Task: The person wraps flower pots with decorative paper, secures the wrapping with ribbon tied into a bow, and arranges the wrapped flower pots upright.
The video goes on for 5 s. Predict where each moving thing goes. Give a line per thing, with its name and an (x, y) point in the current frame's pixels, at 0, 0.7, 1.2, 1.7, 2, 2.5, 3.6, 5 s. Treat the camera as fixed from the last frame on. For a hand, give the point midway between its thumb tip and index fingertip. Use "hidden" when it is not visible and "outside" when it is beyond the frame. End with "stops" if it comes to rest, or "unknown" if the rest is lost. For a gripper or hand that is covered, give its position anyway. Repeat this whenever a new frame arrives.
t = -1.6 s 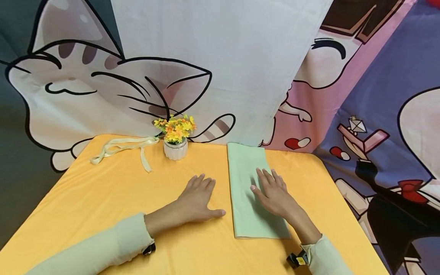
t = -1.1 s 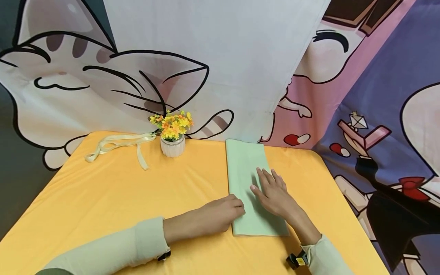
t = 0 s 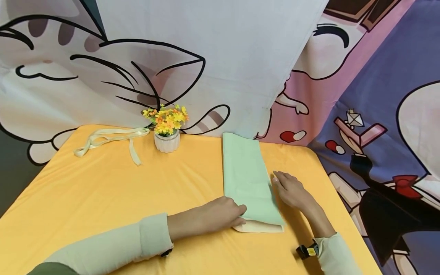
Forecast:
mint green and cream wrapping paper: (247, 181) (247, 181) (248, 181) (247, 181) (246, 181) (245, 182) (240, 182) (224, 182)
left hand: (239, 223) (229, 214) (228, 211) (229, 213) (229, 214) (233, 212) (219, 213) (219, 240)
right hand: (274, 177) (272, 183) (272, 189) (268, 190) (263, 194) (257, 190) (250, 185) (254, 185)

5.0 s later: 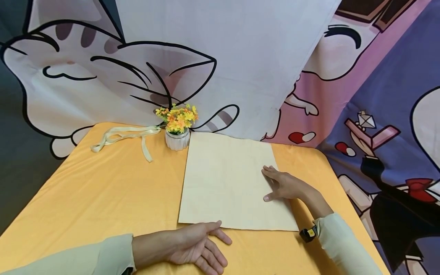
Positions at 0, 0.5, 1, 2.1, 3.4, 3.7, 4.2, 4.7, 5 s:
white pot with yellow flowers: (177, 129) (177, 129) (177, 129) (177, 129) (178, 129) (178, 127) (175, 127) (189, 130) (208, 135)
left hand: (227, 236) (229, 223) (209, 163) (207, 163) (175, 135) (177, 135) (174, 133) (187, 136) (202, 141)
right hand: (262, 185) (262, 185) (262, 185) (268, 215) stops

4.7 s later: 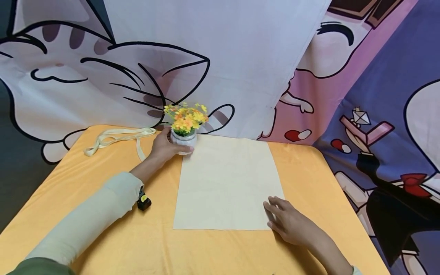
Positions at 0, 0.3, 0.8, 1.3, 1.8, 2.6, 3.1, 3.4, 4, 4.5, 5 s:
white pot with yellow flowers: (184, 131) (203, 136) (227, 144) (243, 153) (255, 158) (263, 168) (263, 168) (263, 168) (261, 168) (261, 168) (256, 167)
left hand: (182, 137) (197, 142) (220, 149) (236, 158) (245, 160) (254, 166) (255, 166) (254, 165) (216, 169) (186, 171) (184, 172)
right hand: (266, 215) (266, 216) (266, 216) (266, 216) (266, 215) (266, 215) (267, 215) (266, 215) (265, 216) (258, 183) (250, 168)

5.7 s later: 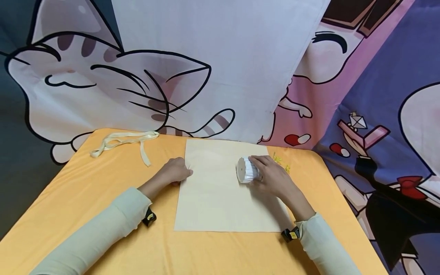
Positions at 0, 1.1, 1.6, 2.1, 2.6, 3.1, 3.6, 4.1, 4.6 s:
mint green and cream wrapping paper: (229, 184) (230, 184) (236, 183) (242, 182) (253, 176) (262, 176) stops
white pot with yellow flowers: (257, 170) (258, 170) (256, 170) (259, 170) (277, 163) (288, 168) (287, 167) (286, 166) (284, 165)
left hand: (186, 175) (199, 155) unknown
right hand: (252, 170) (251, 170) (250, 171) (251, 171) (252, 170) (285, 175) unknown

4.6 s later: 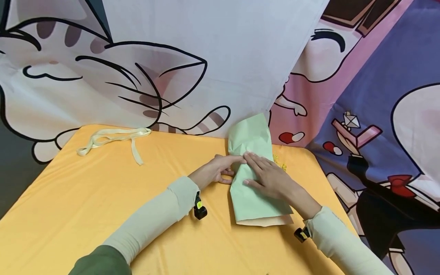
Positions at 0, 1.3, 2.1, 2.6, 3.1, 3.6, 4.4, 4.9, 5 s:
white pot with yellow flowers: (280, 164) hidden hidden (284, 167) (284, 169) (280, 166) (278, 170) (260, 151) (255, 147)
left hand: (237, 161) (236, 161) (236, 160) (236, 158) (249, 155) (249, 159) (249, 161) (246, 162) (245, 160)
right hand: (245, 169) (244, 169) (245, 168) (245, 170) (247, 170) (252, 174) (251, 191) (258, 174) (257, 169)

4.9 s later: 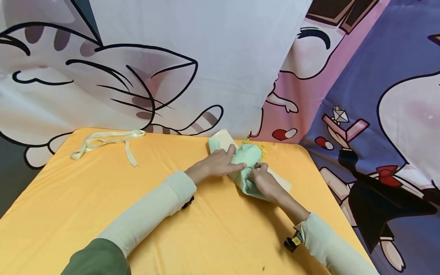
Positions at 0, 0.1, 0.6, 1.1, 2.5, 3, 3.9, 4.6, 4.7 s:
mint green and cream wrapping paper: (245, 169) (244, 167) (240, 163) (239, 163) (197, 161) stops
white pot with yellow flowers: (253, 148) (248, 145) (241, 142) (239, 142) (195, 139) stops
left hand: (239, 160) (239, 158) (235, 161) (231, 161) (191, 163) (188, 160) unknown
right hand: (252, 171) (251, 167) (244, 168) (244, 166) (201, 157) (192, 157) (196, 154) stops

